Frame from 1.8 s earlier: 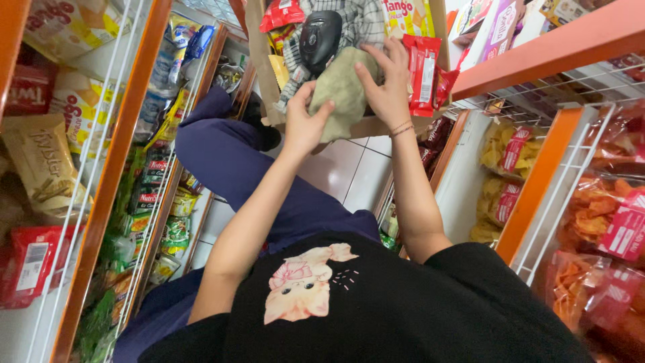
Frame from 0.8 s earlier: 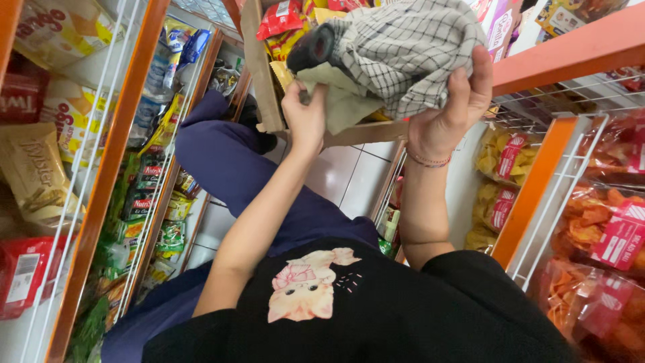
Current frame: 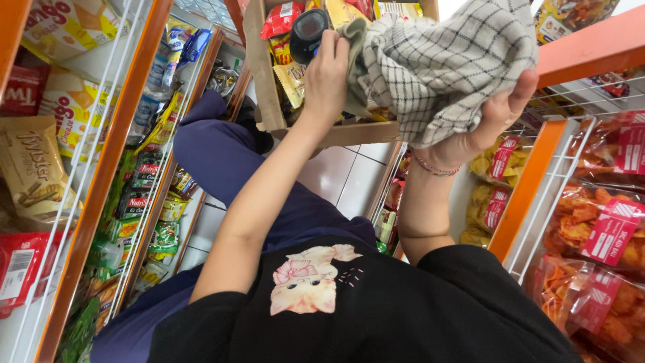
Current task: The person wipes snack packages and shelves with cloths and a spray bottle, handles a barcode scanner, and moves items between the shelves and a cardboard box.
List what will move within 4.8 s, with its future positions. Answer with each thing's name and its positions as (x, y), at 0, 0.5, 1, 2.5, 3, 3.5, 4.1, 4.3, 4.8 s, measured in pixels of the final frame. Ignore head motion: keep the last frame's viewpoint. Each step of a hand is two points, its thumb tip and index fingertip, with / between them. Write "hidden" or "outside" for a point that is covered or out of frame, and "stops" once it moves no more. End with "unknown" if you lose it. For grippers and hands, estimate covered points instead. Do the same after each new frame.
white checkered cloth: (443, 71) (452, 88) (315, 127) (147, 134) (140, 160) (95, 183) (112, 235) (111, 241) (147, 250)
pale green cloth: (355, 66) (372, 44) stops
black barcode scanner: (309, 34) (307, 29) hidden hidden hidden (331, 45) stops
left hand: (338, 57)/(341, 43) (337, 73)/(348, 49) (213, 106)/(241, 42) (110, 197)/(93, 167) (72, 219)/(63, 198) (49, 201)/(63, 173) (46, 241)/(25, 215) outside/(1, 232) (129, 267)/(48, 251)
right hand: (499, 100)/(528, 68) (515, 122)/(537, 41) (433, 84)/(302, 17) (134, 57)/(133, 44) (161, 40)/(145, 14) (129, 193)/(118, 184) (157, 233)/(91, 195) (166, 226)/(133, 203) (135, 218)/(138, 220)

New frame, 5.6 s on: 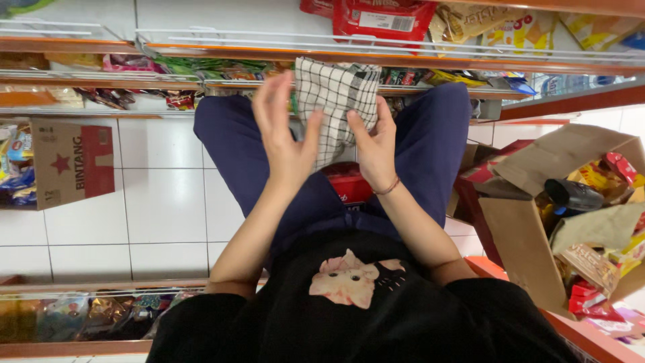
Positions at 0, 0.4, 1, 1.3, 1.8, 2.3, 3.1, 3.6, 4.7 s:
white checkered cloth: (336, 101) (269, 67) (225, 49) (185, 51) (235, 69) (232, 77) (329, 76) (446, 76) (464, 62)
left hand: (328, 121)/(301, 81) (291, 100)/(298, 70) (248, 73)/(253, 62) (211, 68)/(212, 61) (243, 83)/(251, 63) (238, 87)/(244, 71) (340, 85)/(350, 63) (448, 81)/(470, 61) (471, 73)/(499, 64)
right hand: (352, 114)/(355, 94) (343, 94)/(332, 69) (310, 90)/(299, 60) (295, 95)/(278, 49) (300, 110)/(291, 86) (295, 112)/(284, 86) (365, 121)/(363, 98) (454, 119)/(469, 97) (521, 89)/(545, 79)

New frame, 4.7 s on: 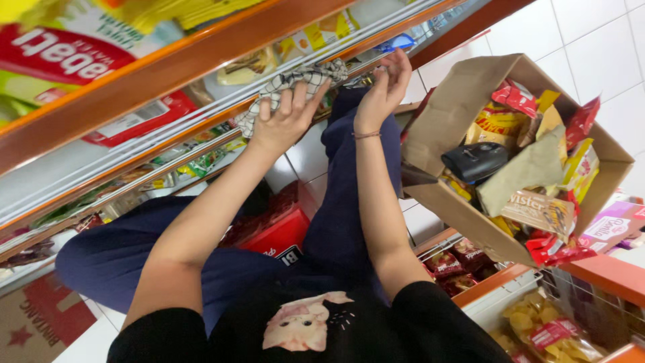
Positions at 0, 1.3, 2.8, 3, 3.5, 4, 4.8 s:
white checkered cloth: (292, 91) outside (347, 46) (273, 81) (223, 120) (126, 159) outside
left hand: (307, 96)/(324, 77) (453, 28)/outside (325, 74)/(349, 48) (277, 97)/(296, 73) (260, 113)/(273, 92) (186, 138)/(190, 123) (3, 204)/outside
right hand: (382, 69)/(397, 50) (386, 88)/(384, 86) (406, 68)/(417, 52) (374, 70)/(383, 52) (327, 87)/(334, 67) (209, 143)/(192, 118) (110, 193)/(65, 166)

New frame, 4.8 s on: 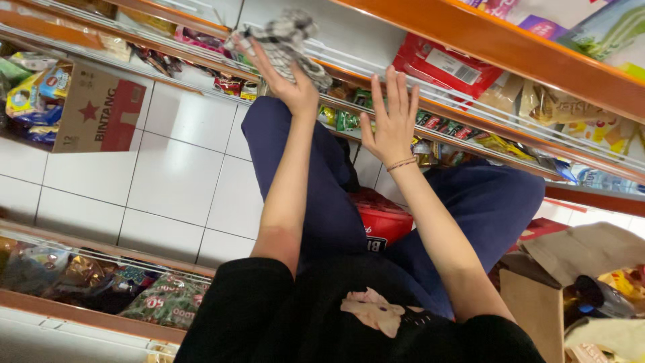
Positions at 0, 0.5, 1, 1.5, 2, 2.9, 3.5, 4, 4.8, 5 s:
white checkered cloth: (284, 45) (277, 44) (598, 180) outside outside outside stops
pale green cloth: (610, 335) (610, 335) (610, 335) (610, 335) (610, 335) (594, 219) (639, 251) outside (626, 281) (644, 258)
tan Twister snack packet: outside outside outside outside outside outside outside outside outside (608, 271)
left hand: (296, 59)/(259, 42) (282, 73)/(259, 36) (443, 167)/(437, 139) (596, 297)/(636, 291) (611, 297)/(625, 277) (610, 216)/(604, 213) (636, 238)/(629, 230) (642, 359)/outside (567, 248)/(575, 238) (560, 268)/(561, 244)
right hand: (364, 114)/(377, 77) (365, 109)/(377, 73) (459, 169)/(484, 120) (585, 321)/(633, 340) outside (621, 297)/outside outside (638, 357)/(630, 320) outside outside

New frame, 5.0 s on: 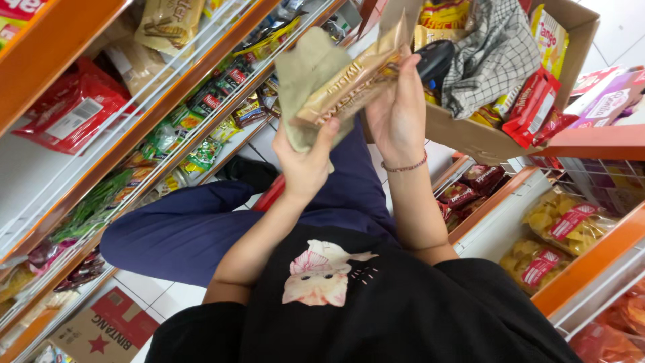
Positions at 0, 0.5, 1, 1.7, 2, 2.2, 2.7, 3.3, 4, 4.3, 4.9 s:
white checkered cloth: (492, 55) (492, 55) (492, 55) (492, 55) (492, 55) (492, 55) (554, 53) (517, 87) (408, 115) (414, 93) (462, 82)
pale green cloth: (310, 76) (357, 70) (399, 69) (394, 20) (403, 21) (428, 8) stops
tan Twister snack packet: (358, 79) (361, 159) (375, 158) (477, 120) (456, 122) (461, 119) (474, 141) (482, 99) (410, 127) (427, 81) (456, 113)
left hand: (333, 124)/(317, 102) (360, 140)/(364, 96) (381, 129)/(392, 93) outside (373, 15)/outside (395, 111)/(441, 46) (427, 75)/(472, 53) (435, 159)/(465, 114) (377, 181)/(366, 103) (394, 159)/(410, 125) (413, 141)/(446, 110)
right hand: (424, 55)/(386, 32) (377, 100)/(353, 75) (396, 102)/(370, 78) (504, 123)/(477, 93) (484, 119)/(462, 95) (488, 118)/(464, 94) (503, 127)/(488, 102) (478, 134)/(451, 106) (417, 123)/(417, 73) (441, 118)/(404, 93) (456, 118)/(431, 96)

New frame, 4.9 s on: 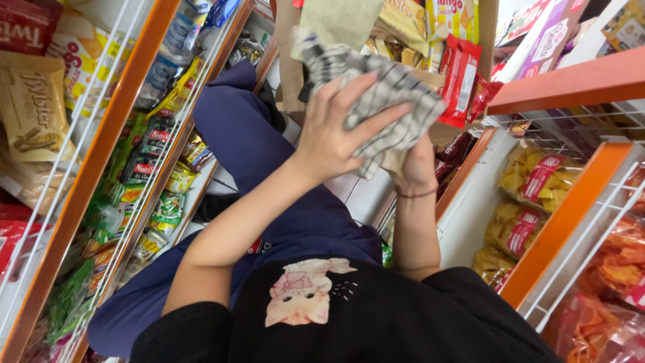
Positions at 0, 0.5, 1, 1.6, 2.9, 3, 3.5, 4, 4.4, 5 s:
white checkered cloth: (378, 101) (459, 36) (465, 40) stops
black barcode scanner: (306, 91) (306, 91) (306, 91) (332, 80) (346, 135) (344, 137) (361, 94) (374, 94) (395, 79) (395, 79)
tan Twister snack packet: (415, 111) (455, 121) (409, 104) (408, 104) (398, 66) (396, 65) (447, 58) (414, 91) (292, 106) (122, 196)
left hand: (376, 143)/(400, 111) (430, 73)/(425, 35) (339, 106)/(306, 75) (302, 81)/(325, 64) (338, 186)/(345, 146) (337, 186)/(345, 147) (359, 136)/(356, 93) (376, 105)/(386, 70) (278, 126)/(269, 98) (120, 233)/(56, 212)
right hand: (419, 114)/(394, 92) (495, 122)/(447, 91) (434, 99)/(397, 72) (429, 100)/(402, 66) (412, 88)/(425, 45) (413, 88)/(426, 44) (444, 84)/(481, 48) (409, 119)/(434, 108) (310, 134)/(309, 133) (152, 170)/(133, 137)

